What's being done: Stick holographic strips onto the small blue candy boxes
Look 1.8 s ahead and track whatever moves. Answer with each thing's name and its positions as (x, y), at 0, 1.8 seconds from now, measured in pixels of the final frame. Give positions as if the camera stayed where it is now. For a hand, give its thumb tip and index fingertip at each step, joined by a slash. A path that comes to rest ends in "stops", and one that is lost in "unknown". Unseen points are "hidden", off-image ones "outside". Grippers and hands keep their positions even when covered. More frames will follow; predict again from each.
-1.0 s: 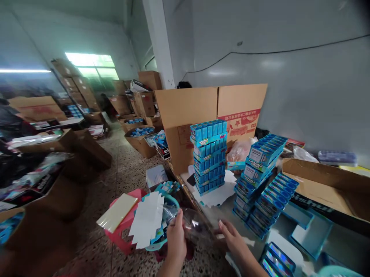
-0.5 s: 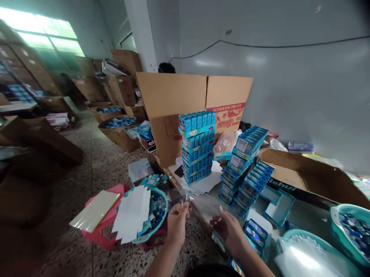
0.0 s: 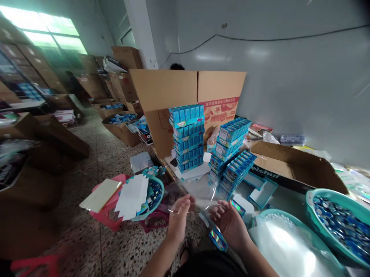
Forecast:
clear plastic bag: (198, 197) (235, 255)
left hand: (187, 198)/(187, 194) (221, 241)/(221, 241)
right hand: (229, 202)/(222, 202) (231, 258)/(221, 256)

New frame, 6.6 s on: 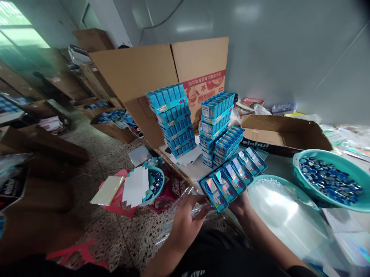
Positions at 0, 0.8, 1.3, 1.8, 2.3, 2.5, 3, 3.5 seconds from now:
clear plastic bag: (184, 212) (216, 220) (203, 204) (217, 210) (218, 219) (213, 209) (196, 192) (200, 178)
tray of blue candy boxes: (233, 177) (249, 191) (253, 187) (253, 190) (255, 196) (253, 197) (244, 198) (252, 184)
left hand: (208, 206)/(207, 200) (215, 210)/(216, 216) (198, 202)/(201, 194) (220, 209)/(221, 203) (222, 207)/(212, 201) (217, 204)/(208, 200) (203, 188)/(199, 184) (214, 185)/(218, 177)
right hand: (239, 171)/(220, 174) (258, 188)/(243, 185) (264, 186)/(249, 181) (270, 191)/(247, 184) (262, 197)/(244, 205) (272, 204)/(247, 194) (250, 215)/(244, 198) (268, 200)/(252, 180)

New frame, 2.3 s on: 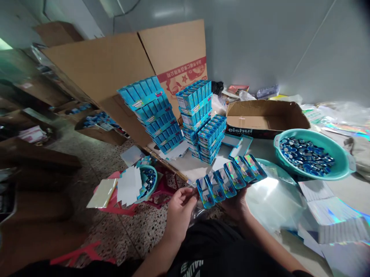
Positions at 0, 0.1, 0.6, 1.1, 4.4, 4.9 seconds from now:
clear plastic bag: (194, 206) (191, 197) (175, 183) (170, 170) (262, 156) (255, 185)
tray of blue candy boxes: (231, 180) (229, 181) (219, 184) (224, 170) (253, 172) (251, 189)
left hand: (197, 195)/(191, 190) (193, 192)/(187, 190) (182, 179)/(179, 176) (186, 175)/(189, 167) unknown
right hand: (236, 180)/(220, 190) (244, 185)/(225, 179) (223, 198)/(220, 183) (237, 182)/(226, 166) (277, 206)/(290, 162) (272, 199)/(272, 182)

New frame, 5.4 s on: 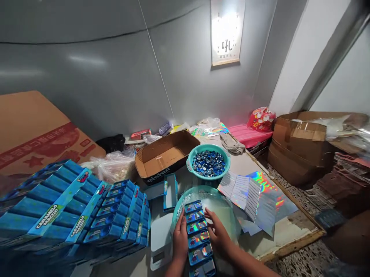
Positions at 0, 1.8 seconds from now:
clear plastic bag: (198, 227) (197, 243)
tray of blue candy boxes: (198, 239) (198, 251)
left hand: (183, 216)/(185, 210) outside
right hand: (205, 226)/(203, 210) outside/(213, 256)

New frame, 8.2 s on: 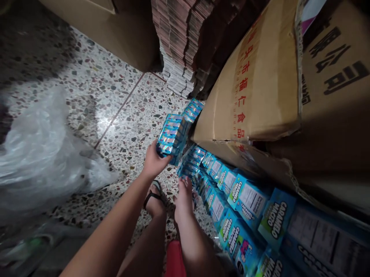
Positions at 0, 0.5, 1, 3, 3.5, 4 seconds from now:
clear plastic bag: (172, 136) (184, 169) (194, 169) hidden hidden hidden
tray of blue candy boxes: (172, 136) (184, 169) (194, 169) hidden hidden hidden
bagged tray of blue candy boxes: (193, 111) (193, 111) (193, 111) (193, 111) (193, 111) (208, 183)
left hand: (170, 156)/(161, 140) (175, 186)/(169, 169) (178, 160)/(177, 157) unknown
right hand: (179, 180)/(184, 176) (177, 189)/(181, 180) (170, 189)/(166, 179) (164, 237)/(153, 216) (179, 188)/(184, 171) (165, 202)/(155, 183)

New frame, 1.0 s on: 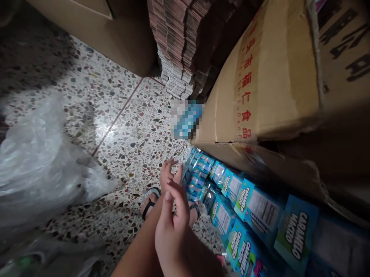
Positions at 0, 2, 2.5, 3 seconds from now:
bagged tray of blue candy boxes: (188, 120) (188, 120) (188, 120) (209, 185)
right hand: (170, 197)/(166, 186) (163, 258)/(149, 235) (180, 195)/(185, 177) (164, 214)/(152, 192)

